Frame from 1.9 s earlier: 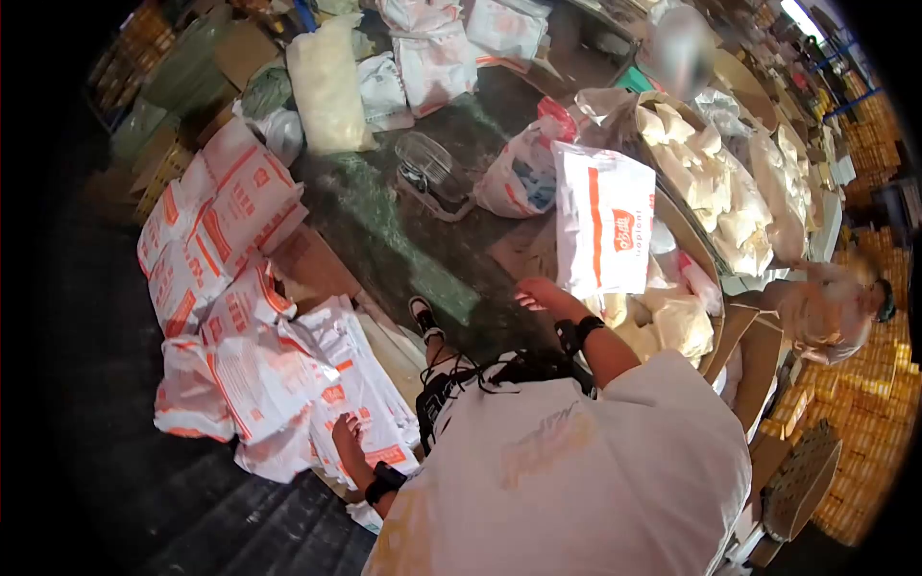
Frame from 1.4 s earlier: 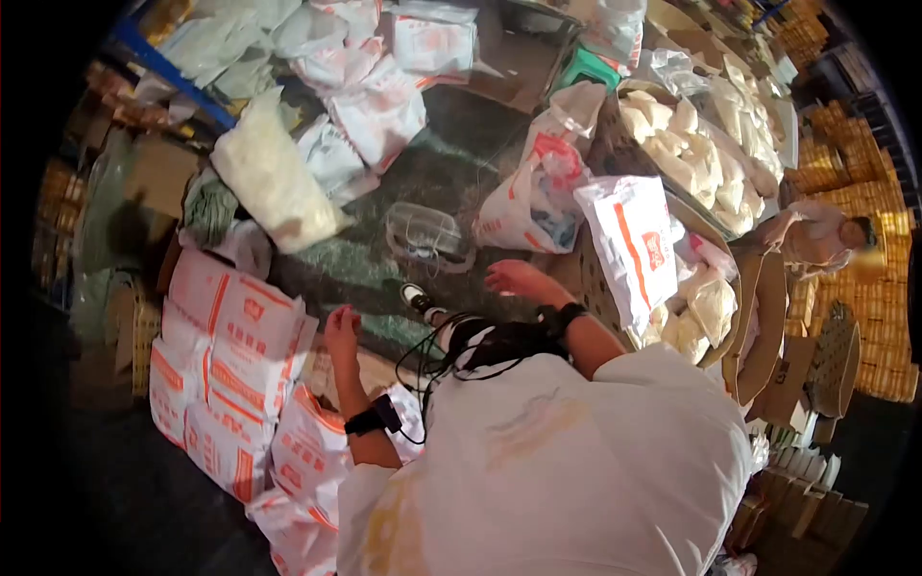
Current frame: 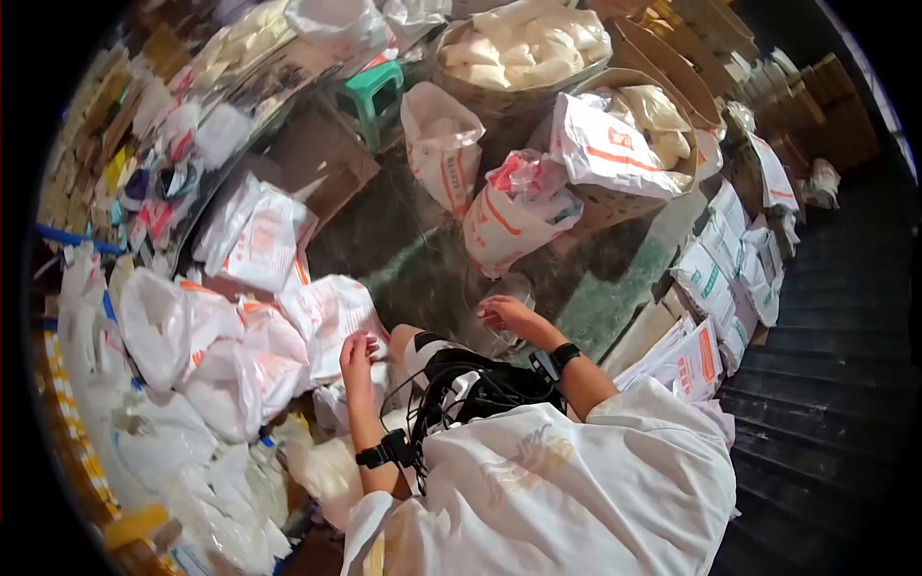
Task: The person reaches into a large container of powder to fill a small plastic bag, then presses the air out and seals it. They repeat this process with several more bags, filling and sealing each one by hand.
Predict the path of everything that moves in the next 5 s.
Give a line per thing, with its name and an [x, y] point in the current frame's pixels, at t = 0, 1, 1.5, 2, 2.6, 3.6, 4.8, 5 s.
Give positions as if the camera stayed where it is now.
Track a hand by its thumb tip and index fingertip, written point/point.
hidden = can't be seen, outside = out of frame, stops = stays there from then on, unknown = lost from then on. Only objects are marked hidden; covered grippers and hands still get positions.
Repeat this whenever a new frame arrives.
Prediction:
clear plastic bags with red print: hidden outside [517, 7] [516, 20] [493, 40] [489, 53] stops
left hand: [361, 336]/[368, 332] [337, 90]/[341, 94] [299, 105]/[302, 110] [329, 90]/[331, 95] [341, 79]/[343, 84] [373, 41]/[376, 46] [423, 44]/[425, 49] [431, 48]/[432, 53]
right hand: [486, 303]/[480, 305] [507, 50]/[506, 57] [524, 17]/[521, 26] [516, 33]/[523, 30] [494, 50]/[495, 52] [501, 78]/[503, 86] [513, 116]/[514, 120] [504, 113]/[505, 119]

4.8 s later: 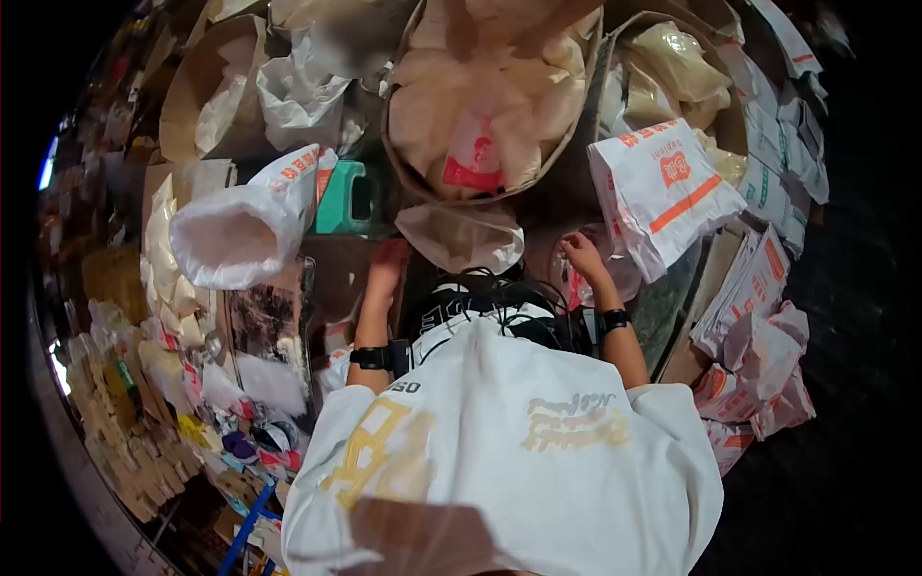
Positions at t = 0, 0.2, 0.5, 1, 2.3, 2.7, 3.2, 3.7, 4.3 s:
left hand: [401, 244]/[406, 242] [417, 244]/[421, 242] [434, 251]/[439, 250] [433, 253]/[438, 254] [410, 260]/[413, 256] [409, 267]/[411, 265] [398, 273]/[401, 270] [396, 271]/[400, 268] [411, 252]/[416, 248]
right hand: [561, 242]/[560, 239] [551, 252]/[552, 249] [554, 253]/[554, 250] [552, 253]/[552, 251] [501, 183]/[517, 164] [440, 191]/[484, 146] [450, 180]/[492, 148] [486, 180]/[494, 170] [561, 236]/[560, 232]

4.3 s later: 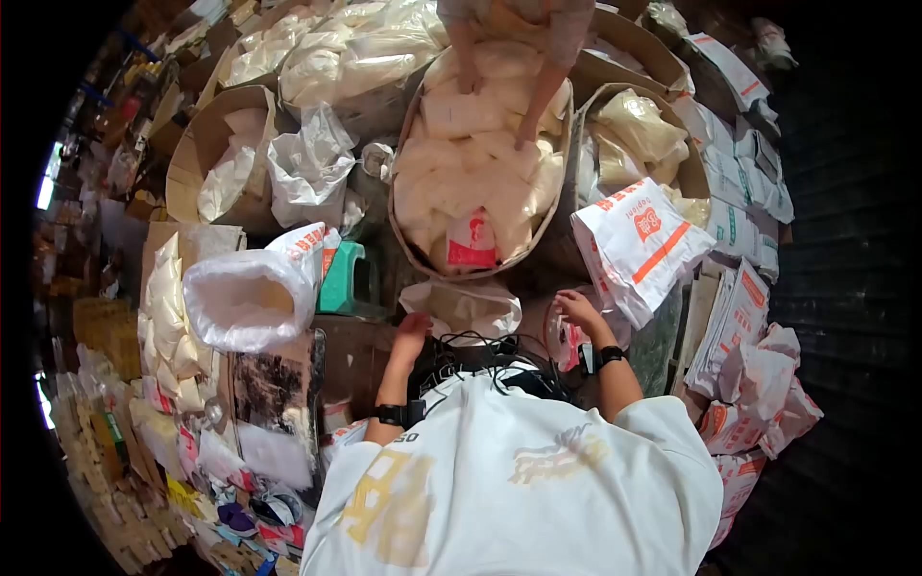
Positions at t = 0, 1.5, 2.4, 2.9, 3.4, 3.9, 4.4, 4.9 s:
left hand: [426, 318]/[429, 315] [437, 319]/[438, 314] [437, 316]/[438, 312] [440, 315]/[439, 311] [452, 321]/[446, 317] [425, 271]/[423, 266] [376, 241]/[383, 242] [386, 223]/[392, 222]
right hand: [556, 296]/[555, 293] [535, 299]/[531, 297] [531, 296]/[527, 295] [533, 294]/[527, 292] [529, 297]/[523, 296] [523, 283]/[521, 280] [500, 280]/[502, 276] [633, 207]/[637, 184]

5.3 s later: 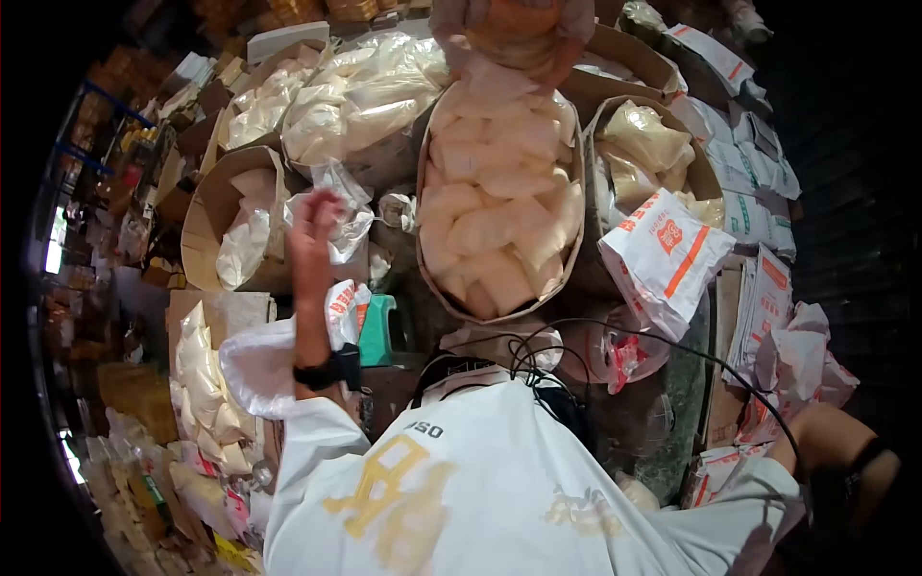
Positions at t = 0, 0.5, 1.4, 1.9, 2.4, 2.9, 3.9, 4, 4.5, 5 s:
left hand: [328, 204]/[332, 191] [359, 528]/[355, 531] [225, 531]/[108, 448] [418, 375]/[414, 373] [415, 399]/[417, 402] [422, 392]/[420, 392] [428, 380]/[430, 377] [430, 377]/[431, 374] [433, 374]/[431, 373] [421, 373]/[424, 374]

